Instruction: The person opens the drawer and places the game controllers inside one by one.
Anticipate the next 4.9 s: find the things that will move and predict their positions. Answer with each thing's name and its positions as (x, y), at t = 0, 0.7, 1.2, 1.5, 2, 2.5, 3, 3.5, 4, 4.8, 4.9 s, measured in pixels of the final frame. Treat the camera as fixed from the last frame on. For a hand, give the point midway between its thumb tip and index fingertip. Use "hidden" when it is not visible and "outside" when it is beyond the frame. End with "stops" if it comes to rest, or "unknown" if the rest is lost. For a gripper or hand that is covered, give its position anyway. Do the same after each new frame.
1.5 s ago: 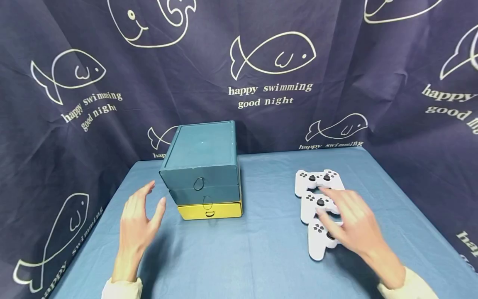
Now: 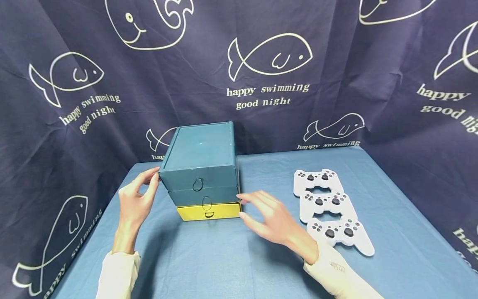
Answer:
teal drawer with loop handle: (198, 178) (198, 178) (198, 178) (198, 176) (198, 176) (197, 181) (197, 187) (196, 194) (195, 201) (194, 206) (193, 209)
right hand: (243, 206) (210, 194) (199, 190) (196, 189) (196, 189) (195, 194) (194, 202) (193, 211) (193, 219) (193, 225) (192, 227)

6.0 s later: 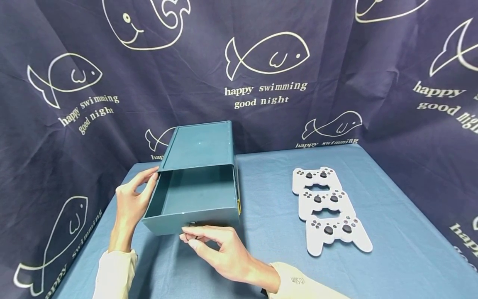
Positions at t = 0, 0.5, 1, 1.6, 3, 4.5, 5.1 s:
right hand: (191, 238) (192, 240) (192, 244) (192, 247) (305, 175) (338, 168) (338, 173)

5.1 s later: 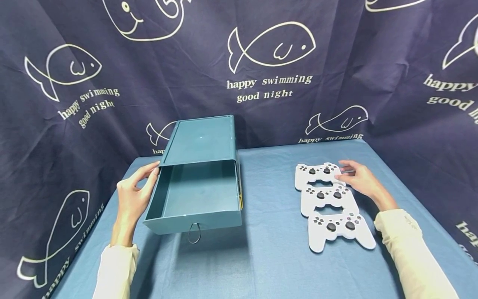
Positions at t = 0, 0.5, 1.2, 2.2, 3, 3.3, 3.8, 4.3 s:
white game controller: (319, 172) (319, 172) (319, 172) (318, 170) (322, 164) (321, 162) (316, 162) (305, 163)
right hand: (342, 169) (340, 173) (338, 173) (339, 171) (343, 167) (342, 165) (338, 165) (327, 166)

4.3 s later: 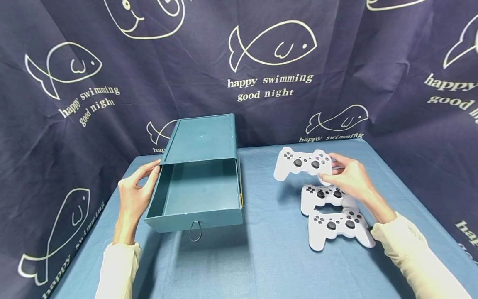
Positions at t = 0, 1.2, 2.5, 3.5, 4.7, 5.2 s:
white game controller: (305, 162) (279, 162) (229, 165) (209, 171) (204, 177) (202, 182)
right hand: (328, 165) (304, 163) (259, 166) (238, 171) (230, 172) (227, 173)

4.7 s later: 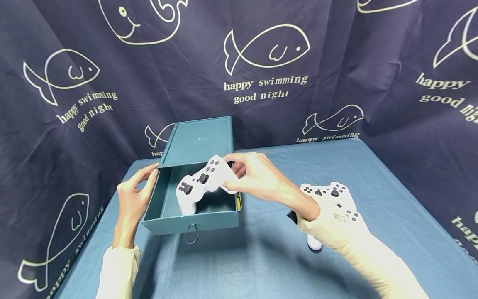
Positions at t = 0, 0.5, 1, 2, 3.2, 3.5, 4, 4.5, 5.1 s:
teal drawer with loop handle: (190, 220) (190, 220) (190, 220) (190, 220) (190, 220) (192, 220) (191, 220) (192, 213) (193, 206)
white game controller: (202, 179) (200, 184) (197, 186) (194, 198) (194, 197) (194, 197) (194, 197) (195, 190) (196, 184)
right hand: (227, 174) (225, 174) (222, 178) (224, 199) (194, 245) (192, 243) (192, 243) (194, 234) (194, 224)

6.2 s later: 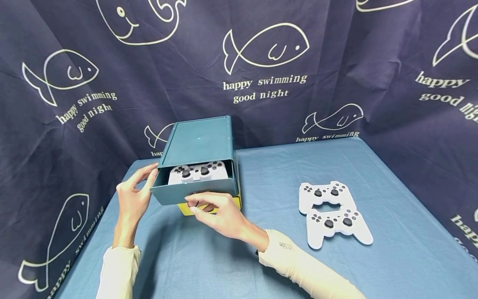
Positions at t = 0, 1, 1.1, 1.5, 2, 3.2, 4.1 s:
teal drawer with loop handle: (194, 190) (196, 180) (196, 179) (196, 176) (196, 173) stops
right hand: (194, 207) (194, 195) (194, 195) (194, 191) (194, 188) (195, 184) (211, 191)

